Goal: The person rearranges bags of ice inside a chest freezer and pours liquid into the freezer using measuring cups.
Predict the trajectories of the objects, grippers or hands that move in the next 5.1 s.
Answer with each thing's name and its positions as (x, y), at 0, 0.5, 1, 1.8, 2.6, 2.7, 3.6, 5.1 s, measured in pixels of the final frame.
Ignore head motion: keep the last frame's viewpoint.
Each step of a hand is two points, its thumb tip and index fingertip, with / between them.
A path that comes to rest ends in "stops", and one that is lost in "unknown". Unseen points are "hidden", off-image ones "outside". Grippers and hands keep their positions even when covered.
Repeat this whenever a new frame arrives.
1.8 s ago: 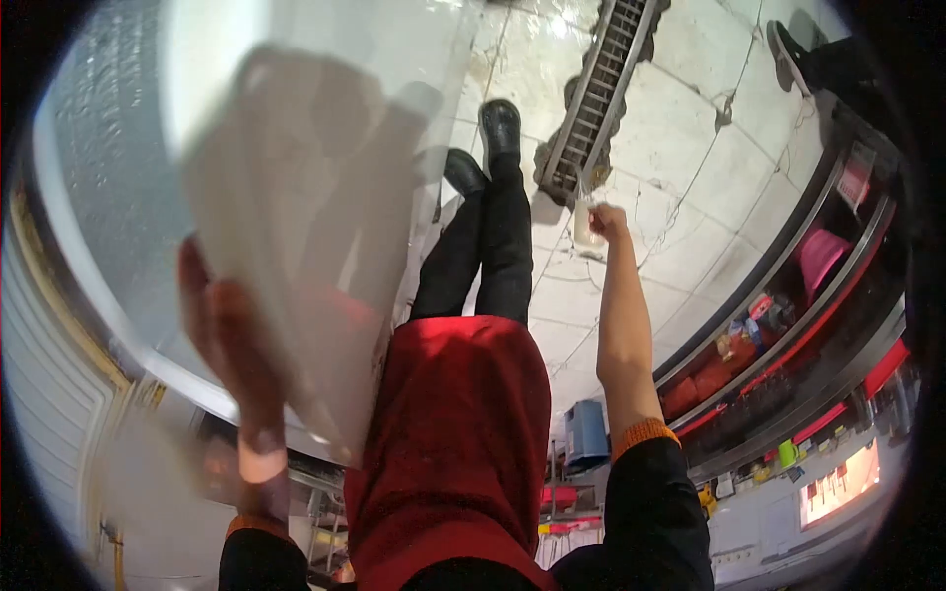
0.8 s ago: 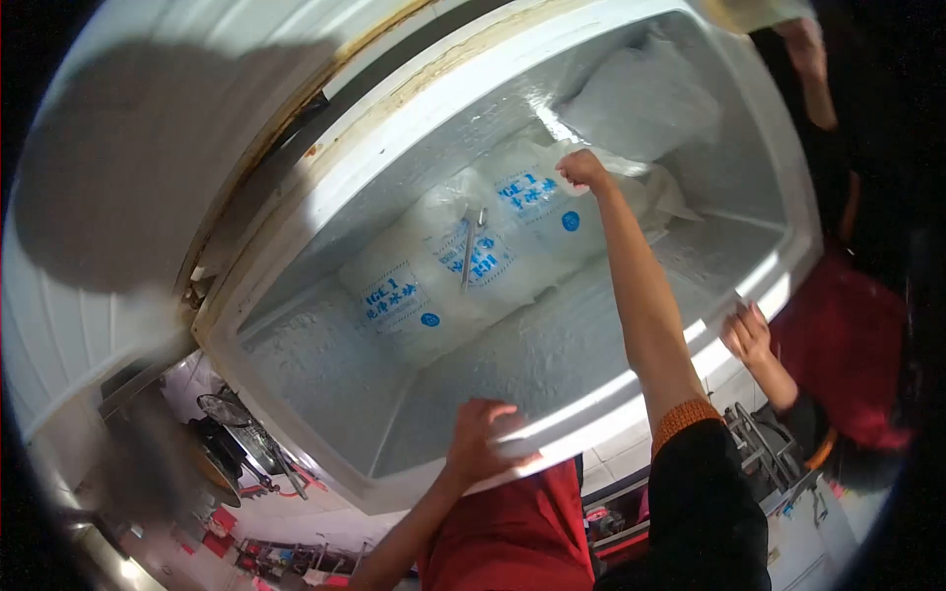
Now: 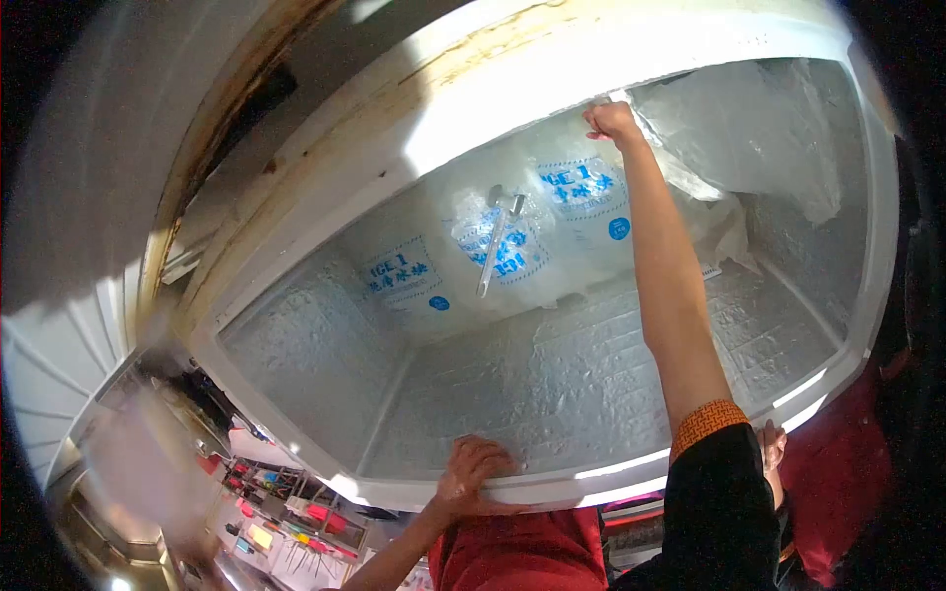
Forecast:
translucent plastic measuring cup: (613, 112) (624, 136) (648, 494) (526, 409) (567, 537) (540, 529) (408, 310) (433, 291)
metal meat mallet: (497, 244) (497, 244) (497, 244) (497, 244) (497, 244) (497, 244) (516, 235) (625, 269)
left hand: (520, 501)/(512, 461) (524, 512)/(513, 477) (521, 508)/(511, 489) (519, 496)/(507, 473) (499, 572)/(500, 553) outside/(464, 542) (400, 295)/(382, 273) (468, 165)/(516, 90)
right hand: (584, 114)/(590, 117) (642, 172)/(640, 186) outside/(610, 590) (533, 413)/(526, 414) outside outside (500, 267)/(519, 261) (627, 279)/(609, 280)

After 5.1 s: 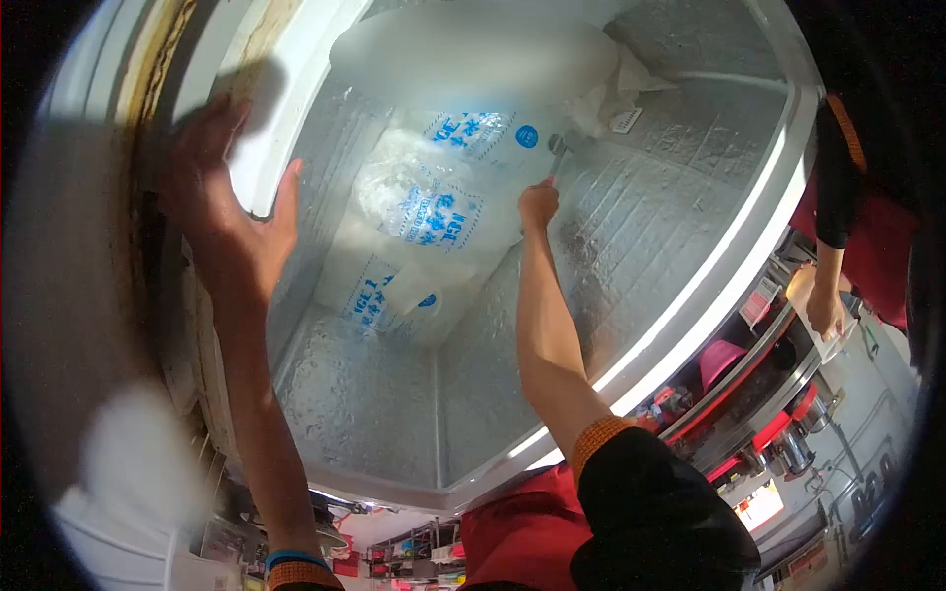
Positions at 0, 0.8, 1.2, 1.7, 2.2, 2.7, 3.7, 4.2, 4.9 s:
metal meat mallet: (554, 164) (572, 124) (570, 68) (517, 124) (563, 113) (590, 91) (587, 98) (597, 127) (594, 133)
left hand: (289, 165)/(249, 99) (283, 168)/(241, 117) (287, 174)/(243, 111) (466, 139)/(470, 117) (491, 95)/(483, 83) (482, 97)/(487, 94) (483, 103)/(487, 100) (483, 102)/(488, 98) (538, 145)/(546, 127)
right hand: (560, 171)/(548, 183) (557, 146)/(546, 166) (554, 103)/(542, 126) (521, 139)/(516, 163) (560, 138)/(552, 139) (593, 109)/(598, 107) (525, 106)/(535, 103) (553, 134)/(569, 153) (564, 140)/(580, 143)

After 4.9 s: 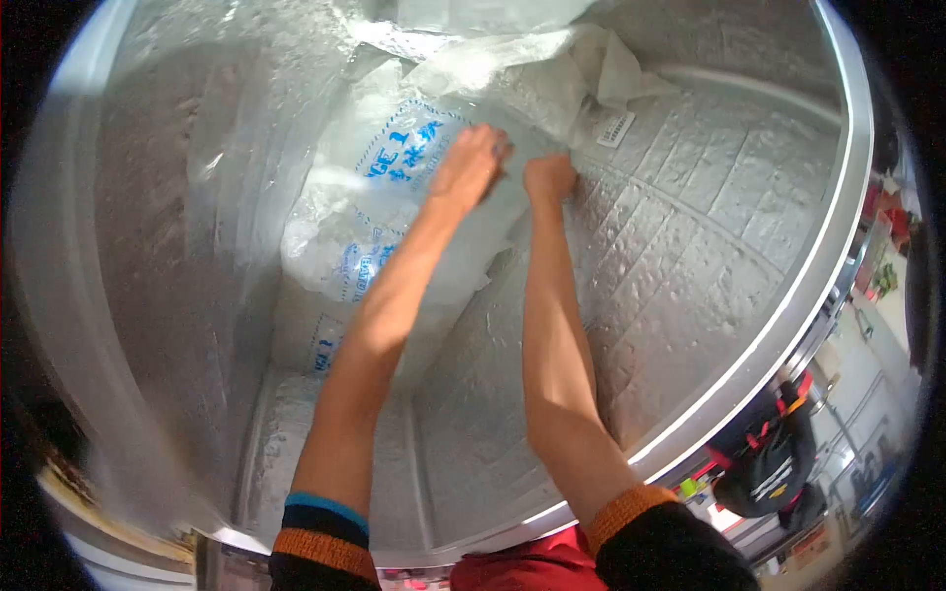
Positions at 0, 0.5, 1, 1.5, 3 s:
metal meat mallet: (572, 145) (542, 197) (522, 203) (531, 211) (567, 192)
left hand: (500, 173)/(510, 148) (495, 184)/(502, 161) (344, 422)/(345, 407) (314, 525)/(316, 522) unknown
right hand: (535, 155)/(555, 156) (525, 215)/(518, 229) (505, 231)/(501, 231) (520, 235)/(515, 245) (533, 215)/(533, 218)

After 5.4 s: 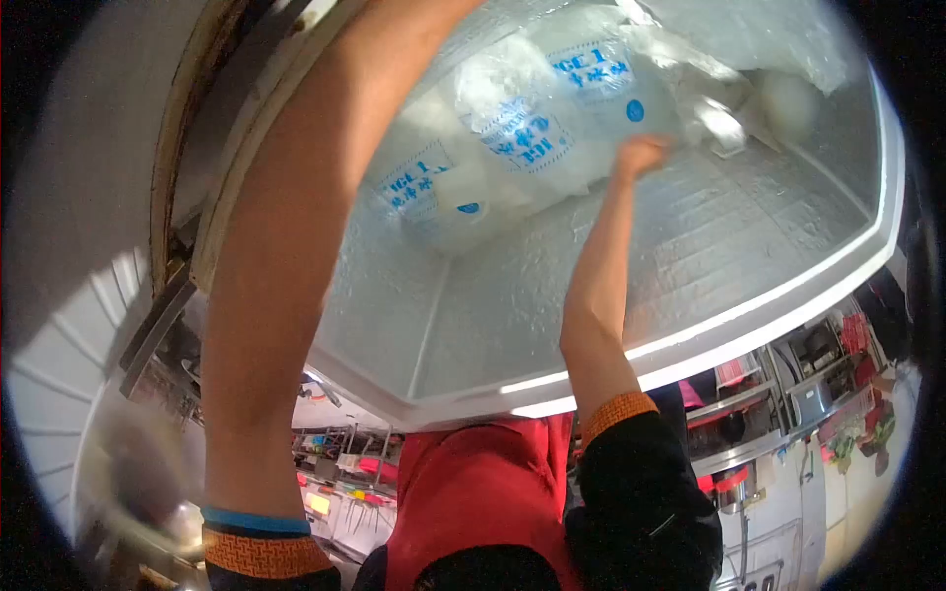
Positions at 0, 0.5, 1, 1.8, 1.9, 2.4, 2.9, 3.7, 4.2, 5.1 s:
metal meat mallet: hidden hidden (642, 154) (693, 111) (630, 103) (617, 90) (670, 83) (696, 111) (731, 101) (723, 105)

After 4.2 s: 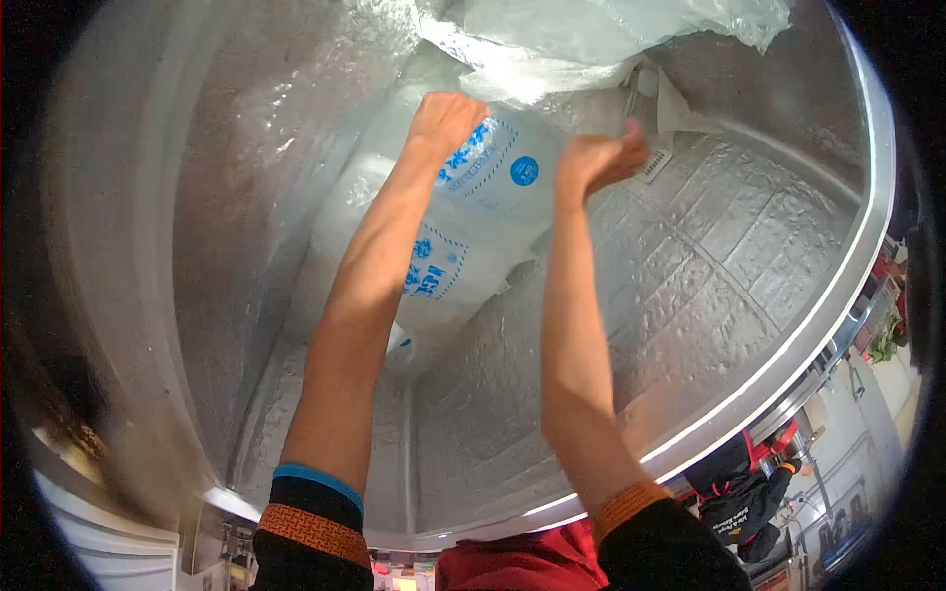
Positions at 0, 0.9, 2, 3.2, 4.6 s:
ice bag with blue print: (482, 155) (478, 160) (460, 160) (463, 159) (468, 161)
left hand: (485, 112)/(466, 117) (483, 119)/(468, 124) (473, 121)/(466, 131) (431, 145)/(395, 115) (419, 113)/(423, 113)
right hand: (593, 127)/(604, 123) (510, 121)/(517, 122) (409, 80)/(418, 69) (404, 93)/(410, 84) (487, 101)/(507, 95)

